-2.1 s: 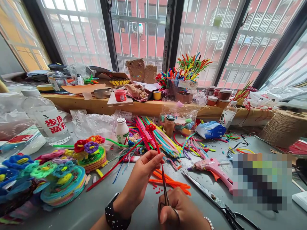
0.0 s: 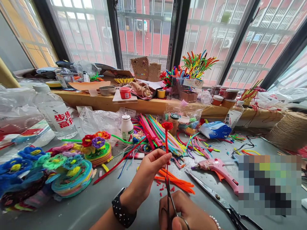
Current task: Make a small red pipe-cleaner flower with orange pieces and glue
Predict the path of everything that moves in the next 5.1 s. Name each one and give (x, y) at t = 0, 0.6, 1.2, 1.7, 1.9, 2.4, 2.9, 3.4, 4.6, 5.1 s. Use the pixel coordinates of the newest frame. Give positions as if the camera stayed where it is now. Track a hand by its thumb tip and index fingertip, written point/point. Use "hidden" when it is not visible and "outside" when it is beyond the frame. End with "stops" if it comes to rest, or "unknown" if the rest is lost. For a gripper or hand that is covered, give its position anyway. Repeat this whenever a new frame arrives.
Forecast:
red pipe-cleaner flower: (167, 146) (162, 144) (162, 144) (160, 142) (162, 143) (163, 144) (162, 144) (163, 144) (162, 143) (164, 145)
small metal scissors: (169, 195) (167, 188) (169, 189) (168, 189) (169, 190) (170, 189) (169, 189) (170, 188) (170, 188) (181, 178)
left hand: (171, 155)/(168, 162) (167, 152)/(164, 157) (167, 152)/(164, 156) (165, 150)/(162, 155) (166, 152)/(163, 156) (168, 152)/(165, 157) (167, 152)/(164, 155) (168, 152)/(165, 156) (166, 152)/(164, 156) (169, 153)/(166, 158)
right hand: (180, 225)/outside (172, 219)/(177, 223) (173, 217)/(176, 226) (171, 214)/(174, 229) (176, 217)/outside (172, 212)/(174, 228) (166, 212)/(174, 229) (172, 212)/outside (167, 208)/(176, 228) (172, 185)/(174, 217)

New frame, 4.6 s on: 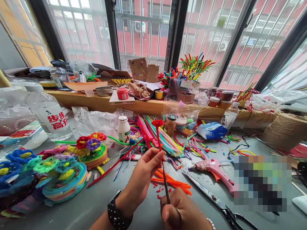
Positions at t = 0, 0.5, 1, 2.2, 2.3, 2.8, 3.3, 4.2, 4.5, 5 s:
red pipe-cleaner flower: (159, 144) (161, 146) (169, 154) (163, 169) (163, 170) (159, 167) (158, 167) (160, 168) (159, 168) (166, 173)
small metal scissors: (166, 190) (178, 181) (185, 179) (165, 197) (165, 197) (164, 196) (164, 196) (165, 195) (167, 190) (167, 193)
left hand: (163, 154)/(161, 158) (165, 155)/(163, 160) (172, 161)/(169, 166) (165, 153)/(164, 160) (165, 154)/(165, 161) (160, 152)/(158, 157) (159, 152)/(157, 157) (163, 153)/(158, 161) (161, 152)/(156, 161) (170, 159)/(164, 168)
right hand: (163, 212)/outside (169, 188)/(170, 221) (165, 183)/(167, 197) (173, 223)/outside (173, 224)/outside (164, 217)/(173, 227) (174, 218)/outside (163, 214)/(171, 229) (171, 210)/outside (171, 219)/outside

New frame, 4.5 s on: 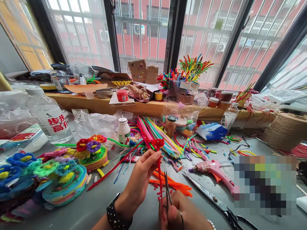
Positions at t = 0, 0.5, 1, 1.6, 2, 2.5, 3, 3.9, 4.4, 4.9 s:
red pipe-cleaner flower: (159, 169) (166, 174) (163, 170) (161, 171) (162, 171) stops
small metal scissors: (167, 192) (168, 195) (167, 194) (165, 197) (166, 197) (166, 198) (167, 198) (167, 197) (167, 195) (167, 192)
left hand: (160, 153)/(156, 162) (170, 160)/(164, 169) (165, 157)/(161, 165) (162, 154)/(163, 156) (162, 154)/(162, 157) (165, 154)/(163, 160) (166, 155)/(164, 161) (166, 157)/(163, 166) (164, 156)/(162, 163) (167, 156)/(163, 161)
right hand: (171, 212)/outside (172, 221)/outside (169, 213)/outside (159, 218)/outside (167, 218)/outside (167, 219)/outside (167, 217)/outside (169, 219)/outside (166, 218)/outside (161, 210)/(174, 222)

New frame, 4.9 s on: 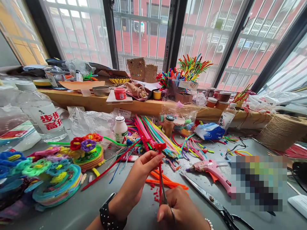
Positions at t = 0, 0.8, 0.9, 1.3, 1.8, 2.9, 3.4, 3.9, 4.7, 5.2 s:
red pipe-cleaner flower: (160, 171) (162, 175) (163, 176) (160, 174) (161, 174) (145, 157) (168, 171) (168, 163) (172, 174) (169, 171)
small metal scissors: (164, 193) (165, 195) (165, 194) (163, 192) (164, 197) (171, 190) (187, 178) (177, 177) (176, 195) (174, 193)
left hand: (164, 156)/(160, 161) (167, 161)/(162, 167) (166, 161)/(161, 167) (164, 158)/(159, 164) (164, 159)/(160, 167) (143, 144)/(144, 146) (170, 161)/(167, 168) (173, 167)/(169, 174) (175, 183)/(170, 188) (172, 178)/(166, 185)
right hand: (157, 212)/(171, 223) (166, 221)/(168, 223) (165, 217)/(169, 222) (156, 212)/(171, 224) (164, 222)/outside (157, 213)/(163, 217) (167, 184)/(171, 194) (178, 188)/(158, 201) (175, 209)/(172, 224) (166, 201)/(176, 222)

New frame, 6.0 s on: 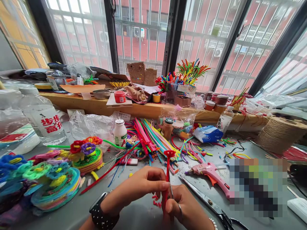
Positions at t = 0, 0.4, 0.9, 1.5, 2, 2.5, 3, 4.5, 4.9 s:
red pipe-cleaner flower: (168, 176) (169, 179) (169, 180) (167, 177) (162, 167) (164, 168) (157, 168) (157, 166) (163, 172)
small metal scissors: (172, 194) (173, 194) (173, 195) (171, 191) (177, 182) (180, 181) (167, 191) (162, 199) (165, 200)
left hand: (171, 185)/(166, 192) (172, 190)/(166, 196) (172, 191)/(166, 197) (171, 188)/(165, 195) (168, 173)/(163, 181) (168, 168)/(165, 173) (157, 156)/(158, 156) (156, 156)/(157, 154) (162, 161)/(164, 162)
right hand: (168, 204)/(174, 212) (173, 205)/(171, 225) (170, 205)/(171, 227) (165, 205)/(176, 229) (167, 195)/(165, 219) (160, 196)/(163, 204) (174, 214)/(148, 229) (173, 227)/outside outside

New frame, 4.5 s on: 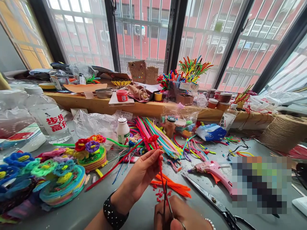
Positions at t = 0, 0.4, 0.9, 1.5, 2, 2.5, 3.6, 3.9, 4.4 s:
red pipe-cleaner flower: (160, 164) (166, 170) (165, 168) (167, 168) (164, 165) (165, 167) (167, 170) stops
left hand: (159, 154)/(161, 153) (166, 159)/(167, 160) (164, 157)/(165, 157) (166, 159)/(166, 159) (163, 156)/(165, 155) (164, 156)/(166, 158) (167, 159)/(168, 161) (165, 158)/(167, 160) (168, 160)/(170, 164)
right hand: (178, 224)/outside (182, 228)/outside (179, 226)/outside (182, 224)/outside (167, 220)/outside (173, 225)/outside (181, 223)/outside (177, 220)/outside (182, 218)/outside

